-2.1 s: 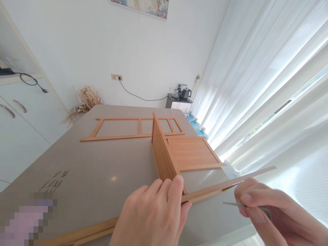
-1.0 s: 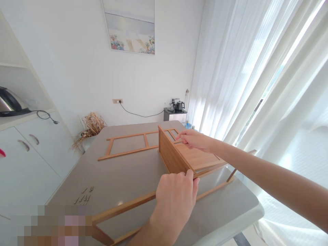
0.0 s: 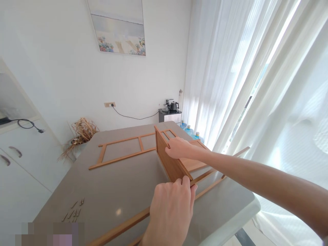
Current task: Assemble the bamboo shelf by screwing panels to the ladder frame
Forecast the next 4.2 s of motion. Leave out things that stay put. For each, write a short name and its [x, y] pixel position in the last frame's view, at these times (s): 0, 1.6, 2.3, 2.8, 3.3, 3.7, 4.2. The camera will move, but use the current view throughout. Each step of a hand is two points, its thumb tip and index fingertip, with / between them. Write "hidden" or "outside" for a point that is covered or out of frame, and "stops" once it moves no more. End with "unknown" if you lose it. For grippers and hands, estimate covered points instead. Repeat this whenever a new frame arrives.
bamboo shelf panel: [169, 160] [142, 185] stops
bamboo shelf panel: [195, 163] [183, 151] [188, 152] [185, 133] [172, 143] [163, 142] [160, 143]
right hand: [169, 149]/[172, 153] [166, 159]/[167, 157] [177, 160]/[180, 160] [190, 120]/[197, 120] [175, 115]/[183, 116] [173, 127]/[179, 129] [167, 142]/[177, 140]

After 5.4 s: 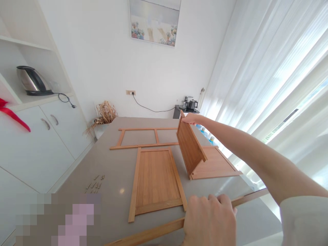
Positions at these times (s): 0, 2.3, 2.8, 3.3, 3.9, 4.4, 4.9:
bamboo shelf panel: [190, 146] [195, 156] [196, 152] [199, 155] [203, 161] [208, 163] [204, 160]
bamboo ladder frame: [208, 215] [202, 206] [204, 206] [203, 208] [203, 215] [193, 209] [196, 210]
left hand: [230, 213]/[222, 213] [216, 192]/[211, 181] [219, 192]/[219, 181] [221, 194]/[221, 179] [216, 196]/[223, 185] [221, 198]/[227, 187] [219, 197]/[226, 183]
right hand: [182, 123]/[186, 123] [200, 157]/[210, 160] [200, 157]/[210, 163] [241, 206]/[241, 216] [218, 209]/[214, 210] [207, 217]/[205, 222] [203, 207]/[203, 201]

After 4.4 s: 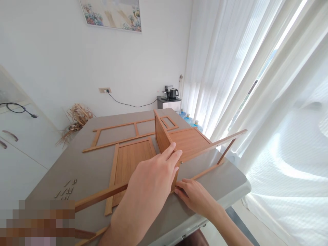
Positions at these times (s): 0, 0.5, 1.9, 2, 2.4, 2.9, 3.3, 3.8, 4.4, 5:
bamboo shelf panel: [163, 138] [160, 137] [158, 135] stops
metal hex key: hidden hidden [199, 170] [194, 171] [187, 166] [185, 168] [184, 167] [184, 167] [184, 167] [190, 167]
right hand: [178, 188]/[178, 193] [172, 180]/[173, 176] [201, 173]/[199, 163] [199, 174]/[199, 165] [196, 172]/[190, 169] [191, 175]/[186, 171] [190, 173]/[186, 172] [191, 173]/[186, 172] [186, 174]/[183, 174] [199, 171]/[190, 168]

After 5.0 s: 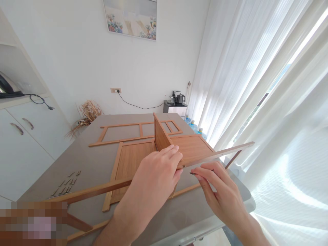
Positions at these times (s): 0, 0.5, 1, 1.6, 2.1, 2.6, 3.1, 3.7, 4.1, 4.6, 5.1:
metal hex key: [192, 173] [191, 175] [186, 172] [186, 173] [186, 176] [187, 171] [186, 171] [185, 173] [190, 172] [187, 171] [186, 172]
right hand: [201, 178]/[192, 173] [201, 181]/[194, 176] [197, 178]/[189, 174] [192, 181]/[188, 179] [193, 184]/[187, 181] [199, 176]/[190, 174] [201, 177]/[189, 175] [188, 185]/[183, 183] [201, 178]/[191, 174] [200, 177]/[190, 176] [199, 177]/[189, 176]

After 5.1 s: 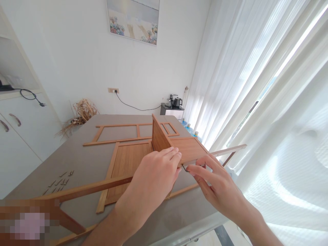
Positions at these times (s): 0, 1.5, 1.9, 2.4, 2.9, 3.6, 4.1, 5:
metal hex key: [186, 169] [186, 168] [185, 169] [185, 169] [183, 176] [186, 168] stops
right hand: [198, 174]/[188, 174] [199, 171]/[189, 171] [199, 173]/[188, 171] [195, 175]/[190, 179] [188, 183]/[181, 181] [197, 173]/[189, 173] [199, 172]/[190, 174] [201, 174]/[190, 173]

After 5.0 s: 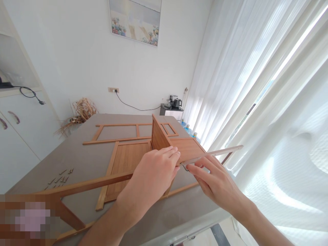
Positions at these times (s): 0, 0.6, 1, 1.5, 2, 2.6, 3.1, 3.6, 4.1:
right hand: [198, 172]/[188, 171] [201, 169]/[188, 170] [204, 170]/[189, 171] [189, 176]/[183, 176] [197, 175]/[189, 173] [201, 168]/[190, 169] [186, 177]/[186, 183] [193, 171]/[189, 172] [196, 169]/[191, 172]

